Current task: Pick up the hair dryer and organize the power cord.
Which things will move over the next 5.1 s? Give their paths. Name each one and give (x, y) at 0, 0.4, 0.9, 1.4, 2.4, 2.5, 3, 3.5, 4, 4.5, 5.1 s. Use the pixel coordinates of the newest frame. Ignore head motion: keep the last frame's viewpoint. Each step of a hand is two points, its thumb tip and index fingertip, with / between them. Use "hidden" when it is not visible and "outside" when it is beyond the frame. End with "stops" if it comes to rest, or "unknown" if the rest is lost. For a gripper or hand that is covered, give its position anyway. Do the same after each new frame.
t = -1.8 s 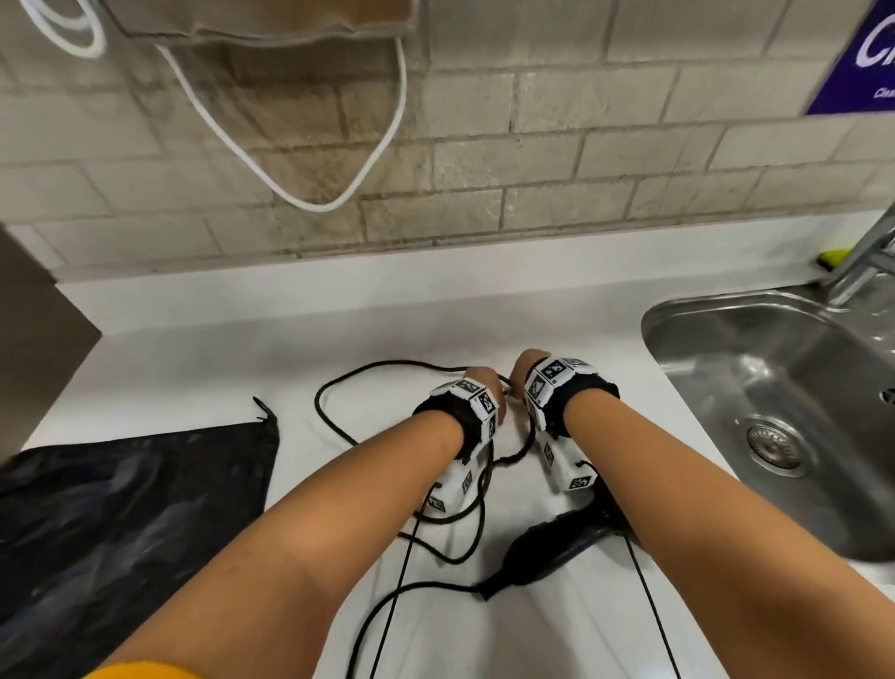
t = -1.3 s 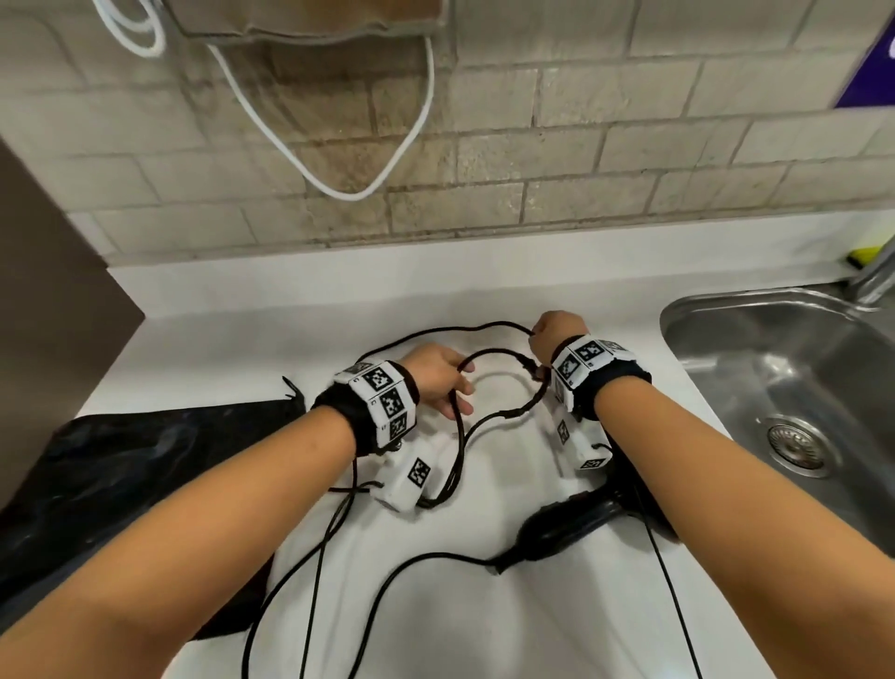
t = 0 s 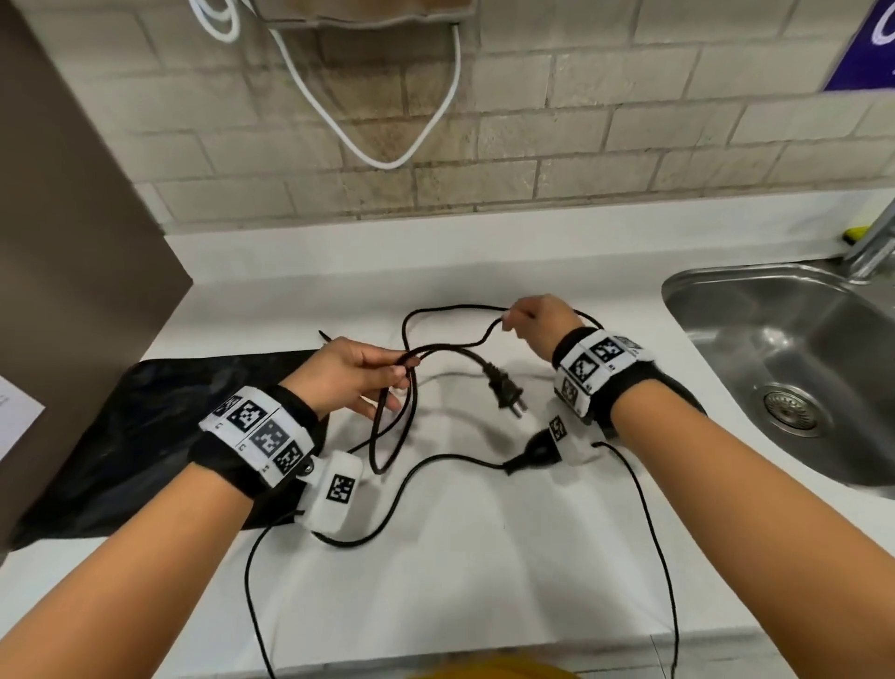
black hair dryer: (543, 447) (543, 447) (543, 447) (543, 447) (543, 447) (543, 447) (543, 447) (543, 447) (543, 447) (543, 447) (656, 393)
black power cord with plug: (420, 364) (463, 365) (469, 382) (458, 387) (425, 393) (435, 397) (453, 365) (456, 345) (433, 367) (432, 398) (444, 415)
left hand: (404, 371)/(421, 361) (459, 380)/(457, 378) (469, 363)/(463, 354) (498, 338)/(504, 351) (347, 346)/(356, 356) (374, 355)/(378, 370) (455, 382)/(456, 388) (425, 342)/(444, 340) (380, 324)/(388, 312) (364, 371)/(382, 365) (390, 374)/(386, 352)
right hand: (507, 314)/(501, 330) (500, 389)/(490, 386) (509, 413)/(517, 420) (511, 403)/(504, 404) (571, 316)/(559, 313) (552, 310)/(552, 310) (527, 288)/(532, 286) (469, 359)/(466, 304) (477, 373)/(478, 384) (534, 414)/(533, 380) (575, 418)/(551, 398)

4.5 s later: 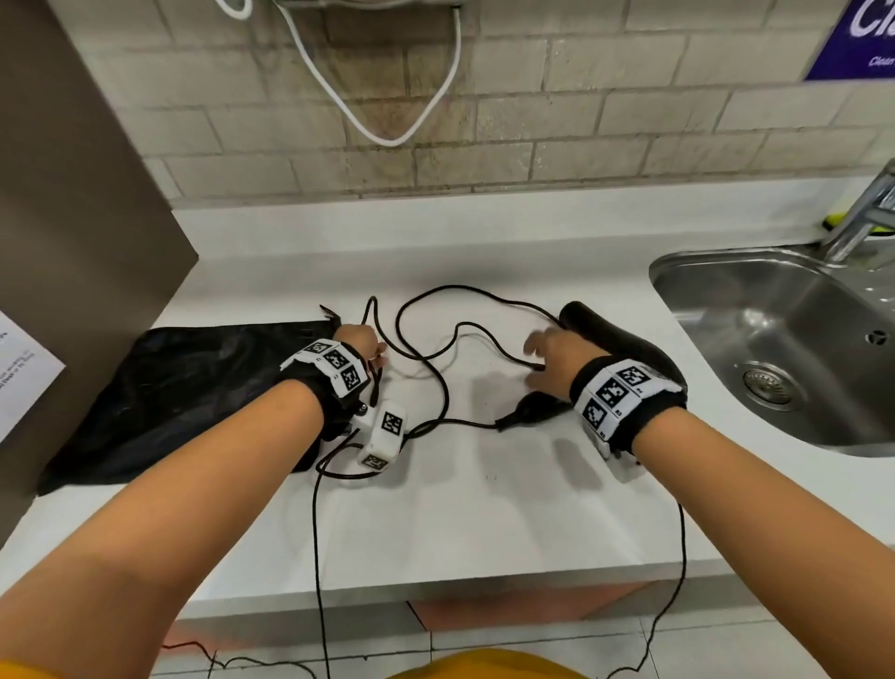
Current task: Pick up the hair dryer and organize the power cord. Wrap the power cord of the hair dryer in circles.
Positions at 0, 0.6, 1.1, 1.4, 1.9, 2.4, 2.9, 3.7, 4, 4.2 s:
black hair dryer: (632, 350) (636, 354) (611, 316) (543, 250) (440, 229) (442, 231) (465, 261) (421, 354) (410, 357) (388, 378)
black power cord with plug: (431, 357) (441, 370) (447, 329) (443, 394) (444, 348) (516, 400) (494, 419) (494, 419) (478, 417) (453, 390)
left hand: (366, 337)/(384, 330) (391, 336)/(388, 317) (545, 379)/(530, 374) (484, 314)/(481, 329) (407, 278)/(417, 294) (414, 275)/(421, 289) (420, 291)/(432, 296) (443, 307)/(450, 235) (427, 263)/(412, 239) (410, 266)/(397, 248)
right hand: (525, 374)/(524, 345) (561, 379)/(540, 361) (532, 357)/(524, 326) (524, 324)/(515, 297) (430, 438)/(404, 397) (540, 422)/(531, 391) (421, 316)/(395, 277) (421, 311)/(417, 264) (437, 265)/(429, 283) (396, 358)/(397, 348)

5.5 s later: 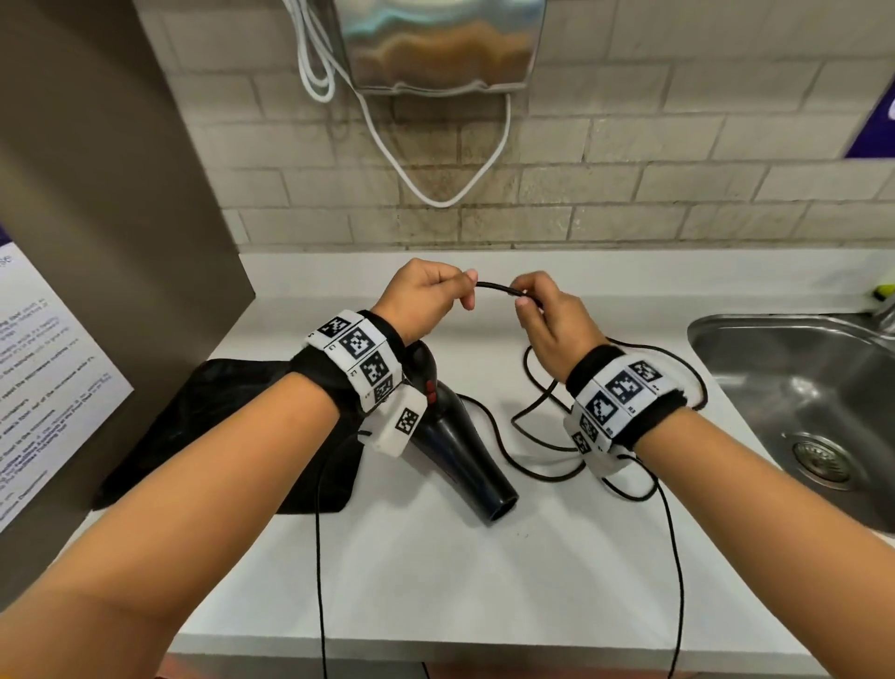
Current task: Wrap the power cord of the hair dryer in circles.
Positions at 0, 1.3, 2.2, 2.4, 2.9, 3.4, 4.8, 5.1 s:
black hair dryer: (450, 434) (458, 417) (457, 405) (460, 405) (468, 417) (468, 423) (466, 410) (456, 402)
black power cord with plug: (538, 392) (516, 312) (486, 343) (475, 311) (483, 293) (482, 291) (485, 282) (470, 280)
left hand: (471, 268)/(469, 304) (441, 236)/(476, 239) (426, 233)/(459, 221) (450, 238)/(481, 235) (448, 215)/(492, 289) (458, 242)/(470, 262) (449, 241)/(460, 255) (429, 246)/(466, 243)
right hand: (516, 292)/(510, 288) (482, 362)/(475, 363) (502, 346)/(477, 337) (492, 297)/(471, 301) (462, 243)/(475, 276) (488, 240)/(487, 267) (510, 273)/(499, 299) (507, 350)/(504, 351)

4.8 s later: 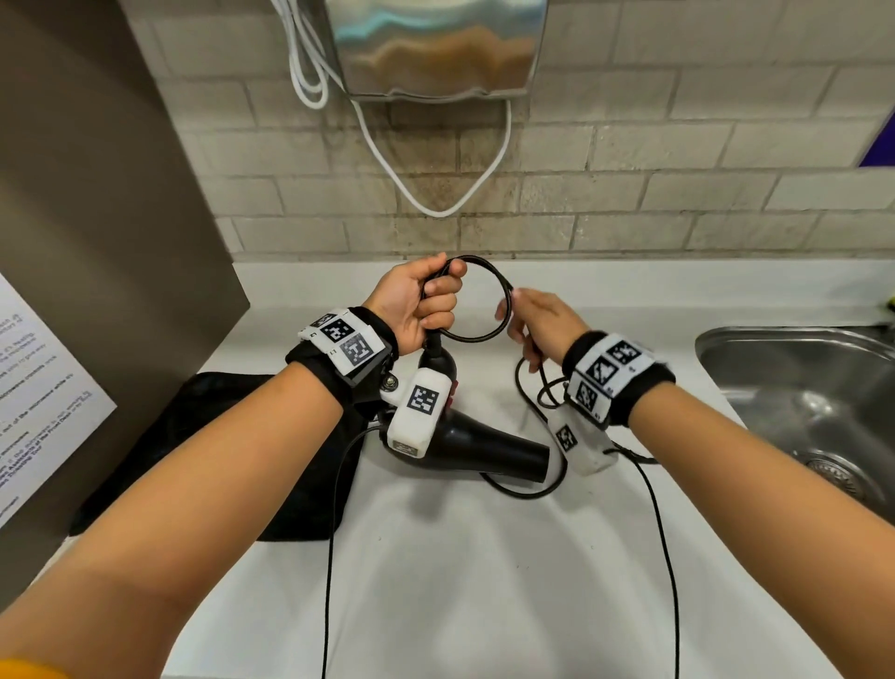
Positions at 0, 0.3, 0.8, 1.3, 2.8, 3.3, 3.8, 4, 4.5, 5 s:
black hair dryer: (461, 437) (452, 427) (453, 417) (463, 426) (459, 440) (460, 439) (452, 436) (446, 431) (444, 418) (431, 428)
black power cord with plug: (482, 301) (467, 297) (461, 324) (482, 299) (479, 288) (483, 281) (473, 280) (464, 279) (445, 270) (430, 277)
left hand: (445, 256)/(456, 272) (424, 261)/(463, 259) (444, 263)/(439, 254) (471, 237)/(507, 297) (450, 236)/(463, 274) (452, 221)/(479, 260) (447, 222)/(468, 252) (424, 216)/(442, 251) (397, 229)/(407, 242) (392, 242)/(407, 235)
right hand: (510, 289)/(498, 317) (507, 370)/(503, 372) (528, 360)/(498, 335) (497, 305)/(504, 279) (490, 249)/(479, 268) (494, 233)/(495, 264) (493, 239)/(477, 263) (500, 261)/(494, 282) (492, 340)/(489, 341) (488, 417)/(474, 390)

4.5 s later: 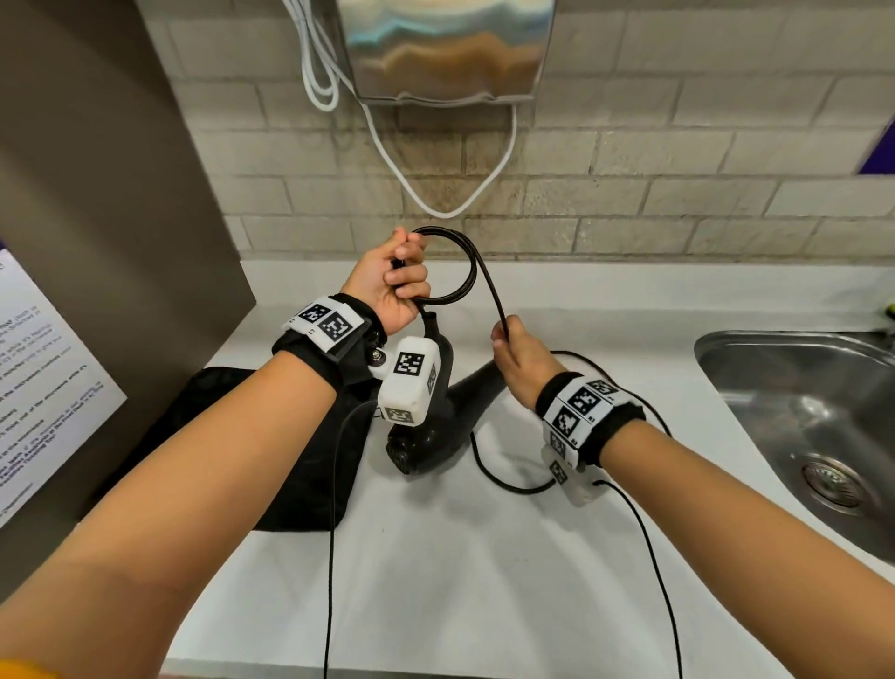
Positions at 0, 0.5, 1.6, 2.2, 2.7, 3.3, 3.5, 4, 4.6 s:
black hair dryer: (447, 413) (435, 423) (444, 422) (465, 407) (469, 409) (471, 408) (468, 411) (456, 411) (446, 420)
black power cord with plug: (450, 269) (436, 275) (466, 270) (479, 268) (475, 277) (472, 277) (470, 282) (444, 283) (435, 295)
left hand: (405, 228)/(414, 241) (400, 241)/(415, 234) (426, 211)/(456, 248) (444, 240)/(475, 242) (435, 241)/(449, 257) (435, 249)/(457, 256) (436, 240)/(476, 264) (398, 248)/(442, 246) (395, 252)/(424, 249)
right hand: (495, 337)/(492, 339) (490, 412)/(477, 386) (471, 238)/(465, 251) (495, 210)/(493, 248) (496, 241)/(491, 262) (492, 244)/(491, 266) (496, 250)/(497, 270) (480, 357)/(485, 364) (506, 371)/(509, 365)

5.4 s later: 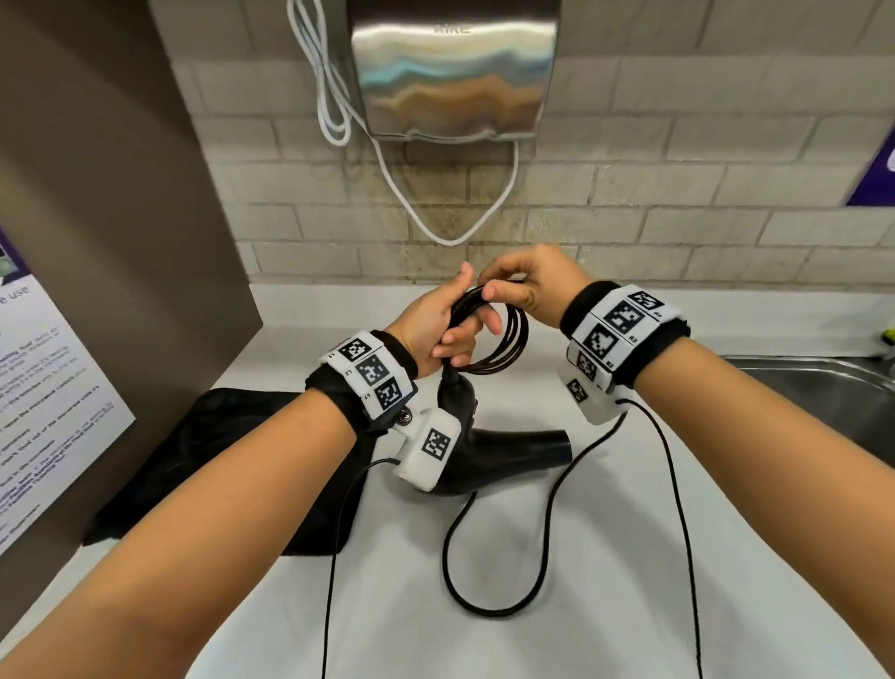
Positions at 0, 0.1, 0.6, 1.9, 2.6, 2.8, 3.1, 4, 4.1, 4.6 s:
black hair dryer: (475, 452) (473, 451) (477, 453) (453, 447) (456, 456) (456, 447) (458, 443) (467, 448) (464, 450) (462, 455)
black power cord with plug: (492, 329) (480, 324) (489, 317) (460, 307) (465, 306) (468, 304) (483, 308) (495, 317) (490, 315) (487, 326)
left hand: (464, 260)/(500, 332) (451, 254)/(482, 320) (464, 279)/(487, 300) (425, 255)/(443, 292) (428, 250)/(449, 291) (430, 249)/(453, 288) (442, 250)/(465, 287) (472, 264)/(483, 301) (465, 263)/(480, 299) (496, 346)/(486, 312)
right hand: (473, 287)/(480, 290) (491, 280)/(485, 305) (507, 271)/(509, 301) (460, 506)/(463, 489) (583, 420)/(578, 438) (588, 376)/(585, 378) (549, 341)/(542, 341) (493, 340)/(468, 325) (494, 352)/(467, 321) (490, 308)/(525, 305)

